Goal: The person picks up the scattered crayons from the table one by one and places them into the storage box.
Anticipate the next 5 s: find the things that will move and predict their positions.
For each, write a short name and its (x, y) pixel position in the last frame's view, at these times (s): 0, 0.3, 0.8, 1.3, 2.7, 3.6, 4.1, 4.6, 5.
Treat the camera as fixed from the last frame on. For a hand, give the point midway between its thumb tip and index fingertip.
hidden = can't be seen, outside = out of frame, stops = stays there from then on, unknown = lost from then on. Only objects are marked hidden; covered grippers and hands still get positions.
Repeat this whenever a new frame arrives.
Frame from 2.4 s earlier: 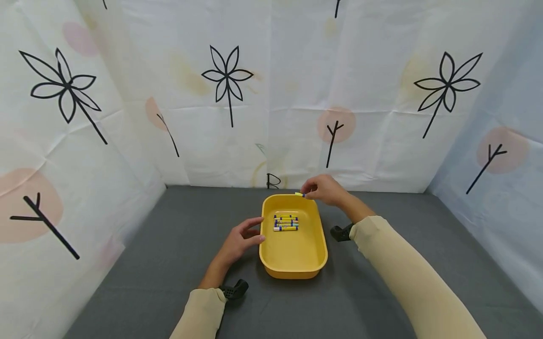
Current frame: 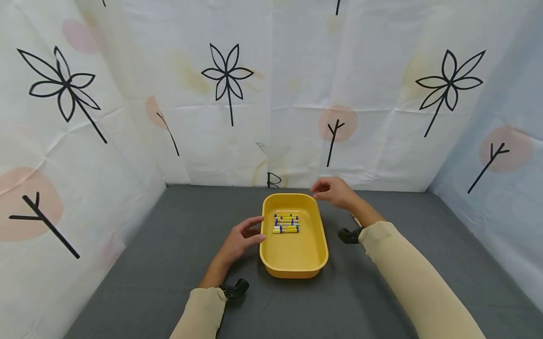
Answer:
orange crayon with yellow wrapper: (358, 222) (358, 222) (358, 222) (359, 221) (328, 196) (287, 212) (282, 230) (282, 232) (285, 234)
right hand: (312, 195) (331, 201) (351, 212) (354, 219) (325, 196) (282, 215) (279, 229) (279, 232) (283, 234)

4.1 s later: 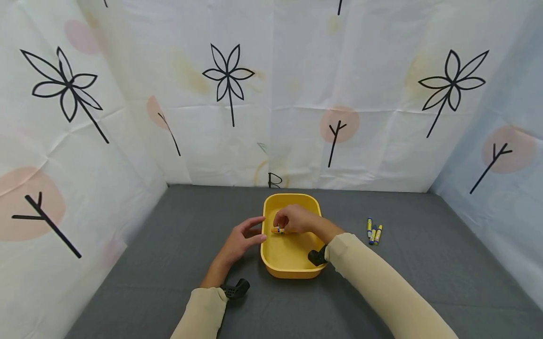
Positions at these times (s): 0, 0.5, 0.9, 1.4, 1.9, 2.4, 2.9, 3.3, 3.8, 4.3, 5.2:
purple crayon with yellow wrapper: (370, 228) (370, 228) (370, 228) (370, 228) (370, 228) (370, 228) (370, 228) (367, 229) (362, 227) (353, 224) (311, 196)
right hand: (280, 230) (279, 233) (284, 235) (289, 215) (319, 195) (346, 209) (363, 217) (361, 221) (355, 223) (348, 222) (307, 196)

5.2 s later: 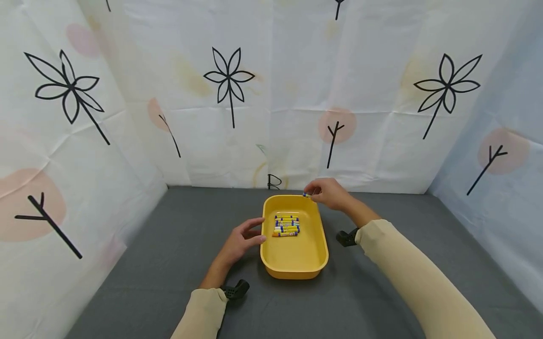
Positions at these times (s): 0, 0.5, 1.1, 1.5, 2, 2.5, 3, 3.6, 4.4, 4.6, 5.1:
purple crayon with yellow wrapper: (311, 196) (287, 209) (283, 231) (284, 235) stops
dark blue crayon with yellow wrapper: (372, 234) (372, 234) (372, 234) (372, 234) (372, 234) (372, 234) (372, 234) (372, 234) (370, 236) (366, 235) (356, 231)
right hand: (307, 197) (283, 210) (278, 232) (279, 236) (281, 230) (295, 209) (325, 207) (355, 221) (364, 229) (359, 228) (349, 233)

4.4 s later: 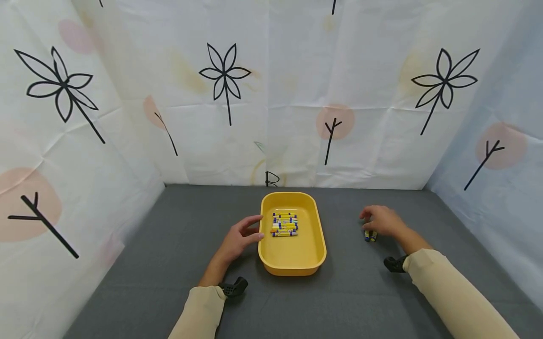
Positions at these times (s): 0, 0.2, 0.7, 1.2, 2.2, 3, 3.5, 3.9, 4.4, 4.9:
dark blue crayon with yellow wrapper: (367, 233) (364, 231) (353, 228) (349, 214) (302, 204) (282, 232) (280, 236) stops
right hand: (361, 225) (357, 224) (347, 230) (342, 212) (295, 206) (276, 235) (274, 237) (274, 238) (283, 216) (315, 199)

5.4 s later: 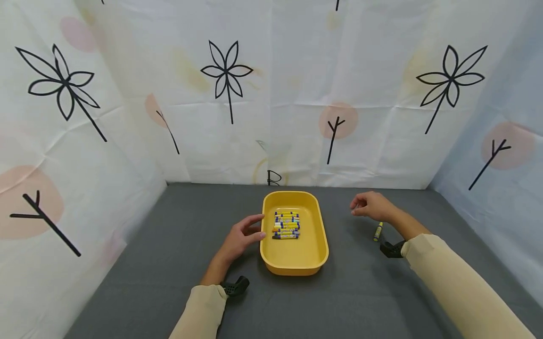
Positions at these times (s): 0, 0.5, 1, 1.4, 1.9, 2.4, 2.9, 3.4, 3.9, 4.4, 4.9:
yellow crayon with yellow wrapper: (378, 232) (377, 231) (373, 229) (363, 225) (350, 207) (327, 199) (308, 204) (294, 215) (286, 229) (284, 237) (284, 240)
right hand: (351, 212) (373, 226) (371, 232) (364, 227) (348, 208) (325, 200) (306, 205) (291, 216) (283, 231) (280, 236) (283, 240)

